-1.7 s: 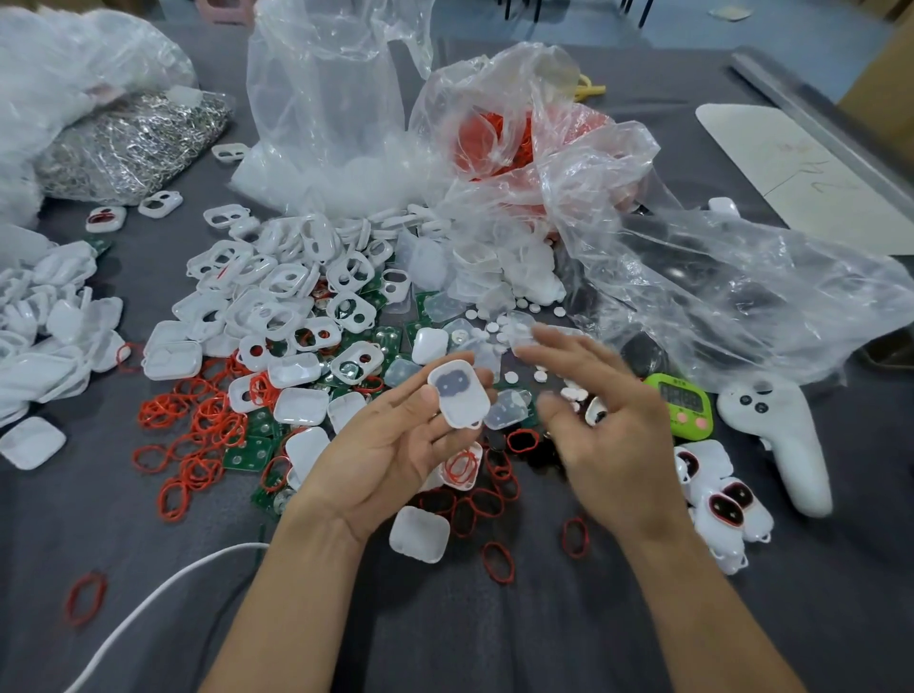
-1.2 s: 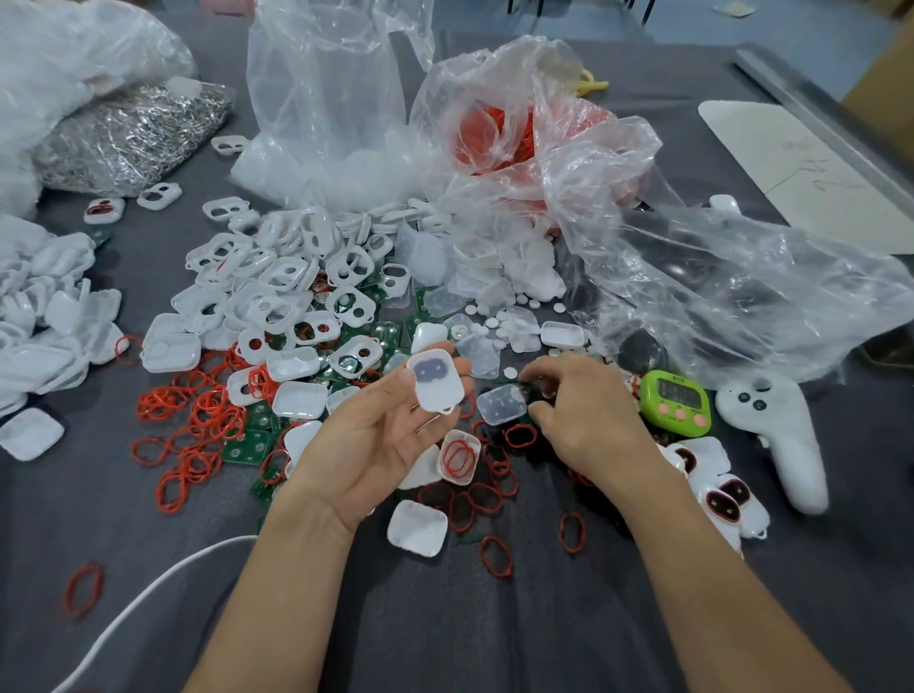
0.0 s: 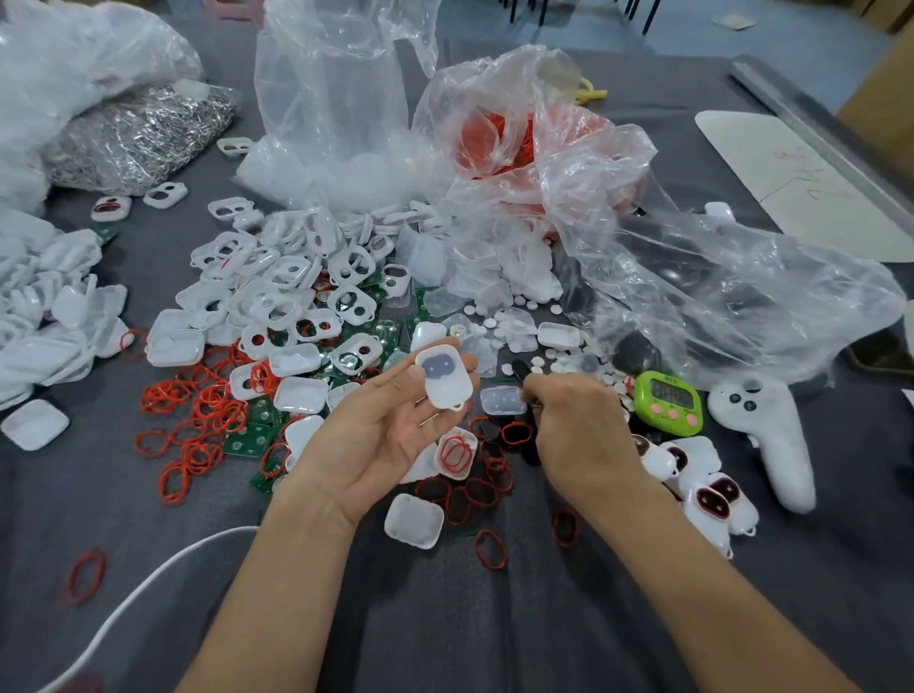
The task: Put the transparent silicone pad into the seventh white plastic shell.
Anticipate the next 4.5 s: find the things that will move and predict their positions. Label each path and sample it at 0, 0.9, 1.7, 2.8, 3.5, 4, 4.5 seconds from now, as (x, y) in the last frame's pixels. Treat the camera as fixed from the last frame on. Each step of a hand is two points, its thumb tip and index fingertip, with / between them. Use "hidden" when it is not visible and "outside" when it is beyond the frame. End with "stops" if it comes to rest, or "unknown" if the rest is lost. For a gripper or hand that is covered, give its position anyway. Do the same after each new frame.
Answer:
white plastic shell: (444, 377) (465, 391) (465, 395) stops
green circuit board: (529, 372) (485, 376) (465, 390) stops
left hand: (438, 361)/(461, 343) (458, 401)/(475, 354) (450, 386)/(477, 353) (456, 377)/(488, 355) stops
right hand: (559, 407)/(533, 403) (488, 379)/(497, 372) (479, 384)/(479, 383) (474, 410)/(469, 379) (480, 407)/(474, 385) stops

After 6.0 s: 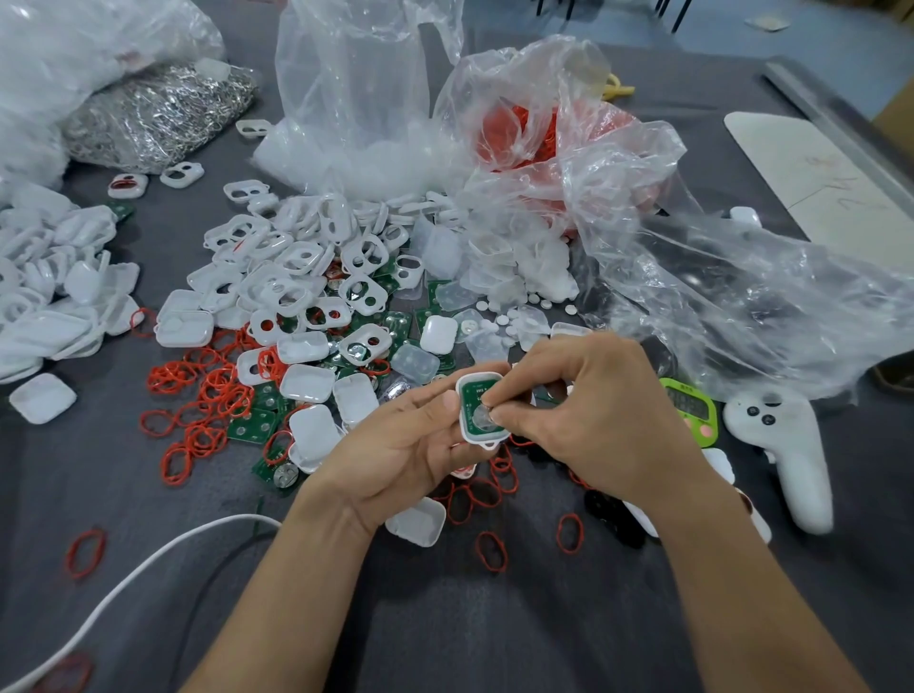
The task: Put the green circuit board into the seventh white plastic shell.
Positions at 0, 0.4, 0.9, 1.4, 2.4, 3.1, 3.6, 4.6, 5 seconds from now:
white plastic shell: (481, 410) (481, 408) (478, 409) (483, 409) (476, 401) (468, 396) (470, 408) (464, 404) (471, 411)
green circuit board: (481, 407) (481, 405) (480, 404) (486, 403) (542, 367) (531, 378) (532, 396) (489, 363) (473, 392)
left hand: (467, 386)/(505, 368) (469, 384)/(506, 364) (469, 386)/(507, 364) (473, 385)/(509, 361) (459, 383)/(500, 359) (451, 377)/(493, 351) (458, 396)/(494, 352) (449, 379)/(496, 366) (462, 381)/(506, 374)
right hand: (493, 413)/(485, 402) (490, 417)/(485, 398) (487, 422)/(483, 400) (490, 421)/(492, 400) (544, 387)/(553, 356) (529, 401)/(543, 367) (534, 416)/(538, 403) (494, 392)/(496, 371) (483, 408)/(479, 393)

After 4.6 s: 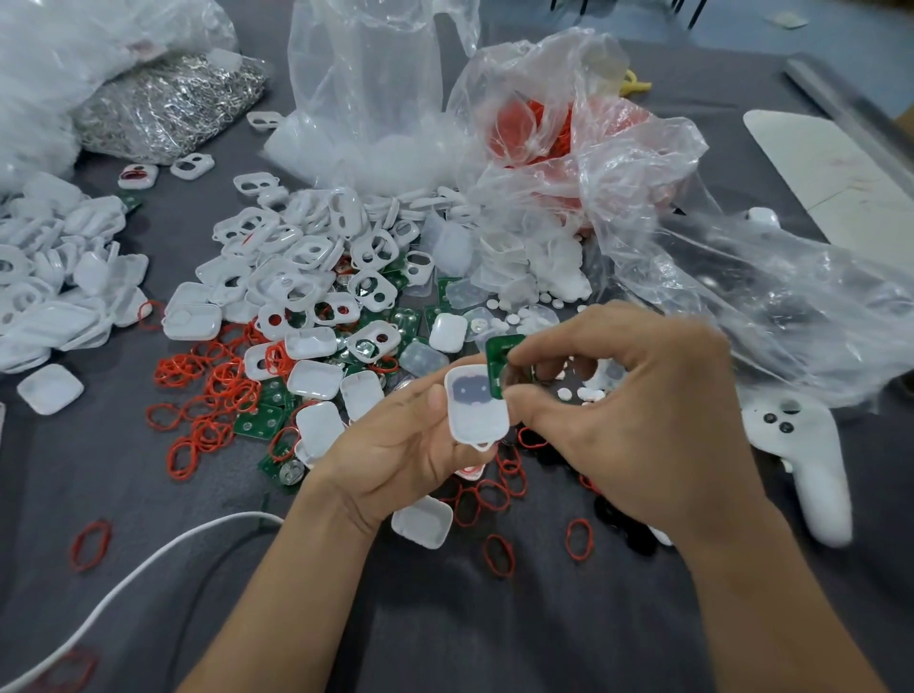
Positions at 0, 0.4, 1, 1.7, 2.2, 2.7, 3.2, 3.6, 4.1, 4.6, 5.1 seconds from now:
white plastic shell: (476, 406) (482, 412) (485, 414) (484, 409) (486, 409) (491, 413) (495, 411) (491, 398) (512, 404) (509, 416) (498, 406)
green circuit board: (503, 364) (485, 394) (488, 404) (485, 400) (488, 400) (493, 404) (498, 404) (489, 391) (512, 397) (509, 413) (498, 402)
left hand: (460, 380)/(509, 368) (474, 383)/(518, 376) (479, 387)/(522, 372) (478, 385)/(520, 367) (479, 386)/(520, 364) (484, 388)/(521, 366) (490, 390)/(527, 365) (478, 373)/(517, 357) (498, 385)/(533, 366) (499, 400)/(539, 383) (485, 393)/(521, 374)
right hand: (507, 394)/(510, 373) (495, 411)/(491, 395) (495, 424)/(497, 413) (491, 419)/(492, 400) (494, 420)/(492, 401) (499, 421)/(498, 407) (501, 422)/(504, 408) (523, 393)/(519, 365) (522, 373)/(505, 369) (521, 382)/(501, 374) (495, 403)/(488, 371)

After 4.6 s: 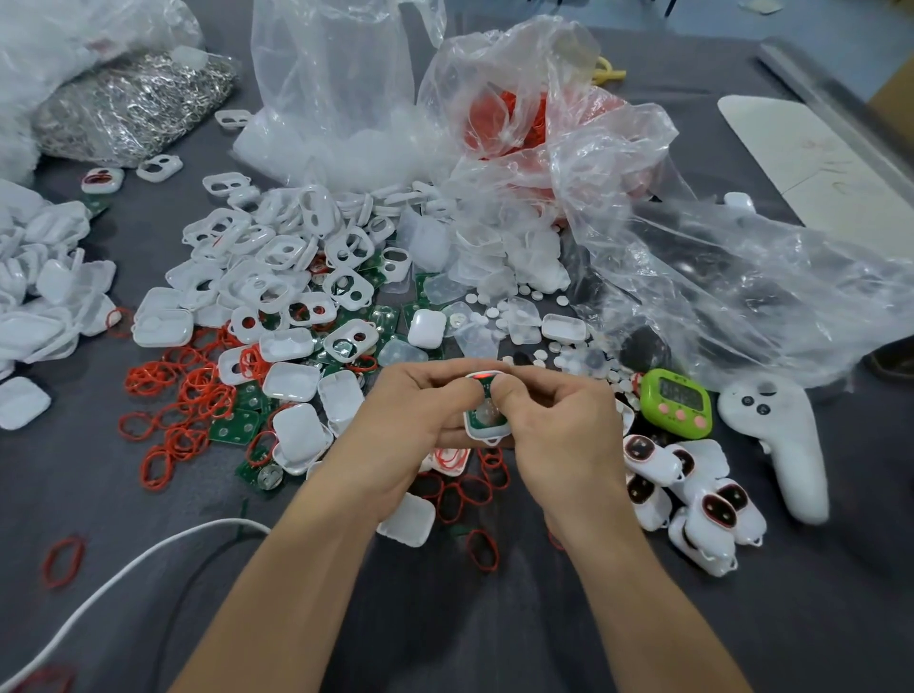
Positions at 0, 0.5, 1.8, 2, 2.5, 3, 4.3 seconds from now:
white plastic shell: (487, 410) (475, 400) (401, 349) (399, 345) (429, 345) (433, 340) (444, 361)
green circuit board: (487, 407) (475, 396) (402, 347) (401, 342) (430, 341) (434, 336) hidden
white back cover: (427, 329) (427, 329) (431, 329) (430, 321) (483, 299) (489, 311) (452, 352)
left hand: (477, 395)/(515, 376) (463, 388)/(497, 368) (400, 348)/(413, 324) (399, 343)/(410, 317) (425, 338)/(439, 318) (432, 332)/(445, 313) (433, 323)/(466, 337)
right hand: (497, 375)/(477, 368) (472, 398)/(463, 366) (457, 318)/(445, 301) (422, 337)/(419, 314) (494, 295)/(471, 278) (491, 302)/(480, 313) (460, 330)/(449, 320)

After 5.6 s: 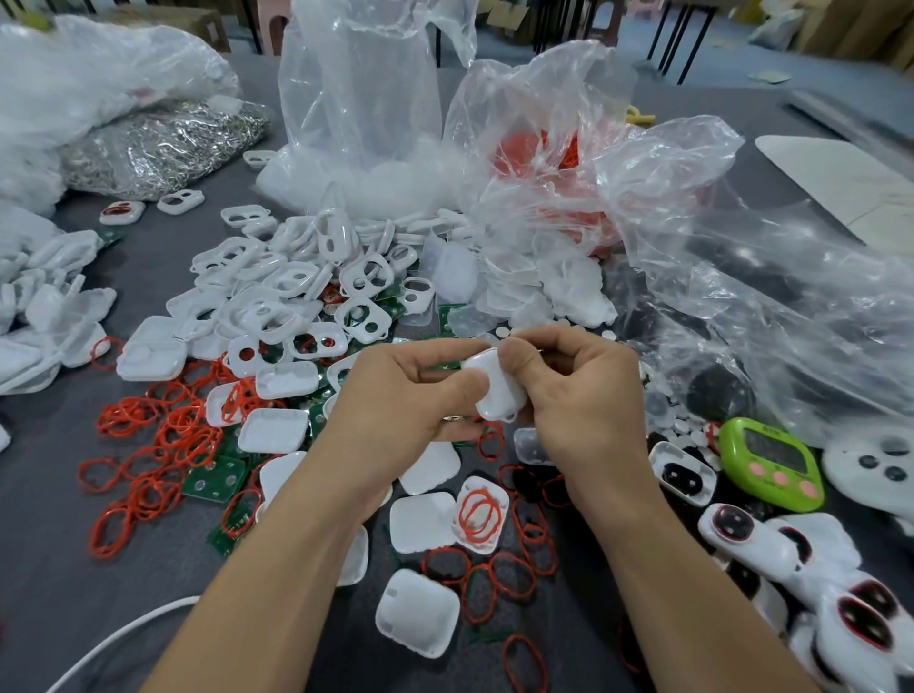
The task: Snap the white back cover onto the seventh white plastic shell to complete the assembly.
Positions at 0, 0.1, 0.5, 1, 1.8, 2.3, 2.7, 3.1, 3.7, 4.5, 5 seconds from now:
white plastic shell: (494, 387) (486, 380) (481, 378) (494, 386) (489, 398) (498, 382) (486, 388) (495, 402) (500, 412) (487, 383) (484, 379)
white back cover: (494, 383) (486, 376) (481, 374) (494, 384) (489, 395) (498, 379) (484, 383) (495, 402) (500, 412) (487, 384) (484, 376)
left hand: (478, 375)/(490, 347) (471, 371)/(483, 342) (470, 365)/(483, 336) (486, 370)/(495, 350) (473, 369)/(479, 356) (495, 366)/(463, 421) (514, 375)/(432, 431) (507, 351)/(445, 421) (494, 357)/(451, 424) (507, 386)/(437, 430) (468, 343)/(430, 409)
right hand: (503, 338)/(501, 350) (501, 348)/(493, 351) (493, 363)/(484, 352) (495, 347)/(492, 345) (490, 361)/(488, 365) (496, 351)/(487, 354) (498, 360)/(471, 363) (490, 358)/(477, 360) (490, 367)/(475, 368) (491, 377)/(480, 366) (489, 412)/(469, 345)

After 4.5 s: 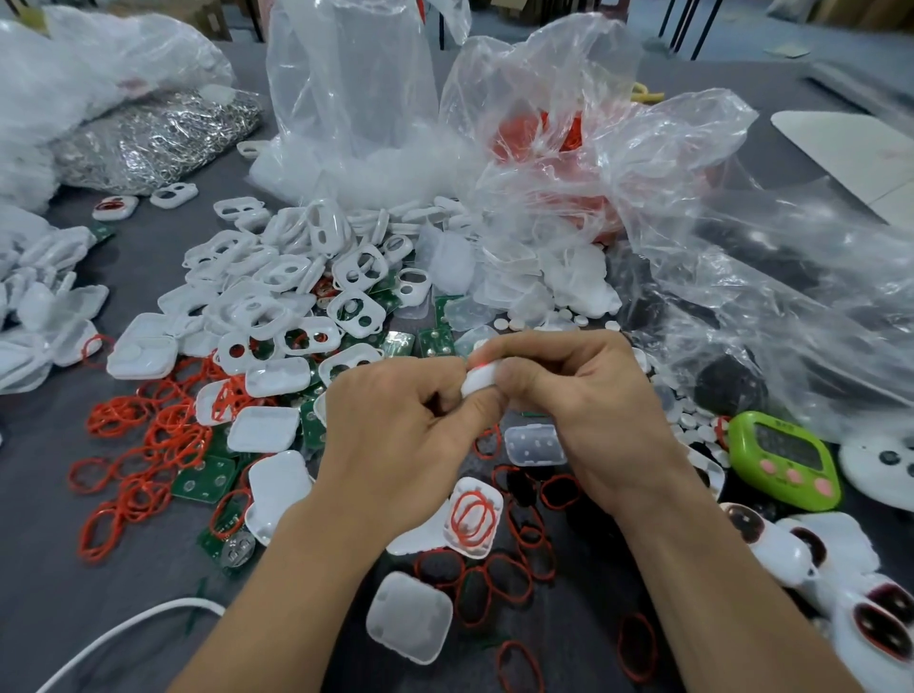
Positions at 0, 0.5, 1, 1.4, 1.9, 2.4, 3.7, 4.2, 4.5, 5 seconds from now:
white plastic shell: (481, 379) (479, 375) (473, 352) (503, 370) (485, 361) (476, 365) (493, 378) (489, 376) (488, 368) (494, 374)
white back cover: (481, 380) (479, 372) (485, 349) (503, 373) (485, 359) (477, 360) hidden hidden hidden hidden
left hand: (502, 381)/(429, 429) (461, 337)/(422, 406) (477, 381)/(441, 402) (508, 399)/(495, 360) (480, 347)/(481, 352) (500, 348)/(468, 376) (494, 365)/(525, 343) (493, 357)/(511, 340) (488, 359)/(509, 343) (492, 377)/(520, 353)
right hand: (485, 372)/(474, 362) (485, 408)/(463, 339) (470, 358)/(441, 350) (508, 338)/(472, 362) (508, 314)/(465, 385) (513, 351)/(483, 340) (496, 382)/(470, 354) (496, 404)/(491, 323) (473, 401)/(485, 344) (477, 386)/(486, 335)

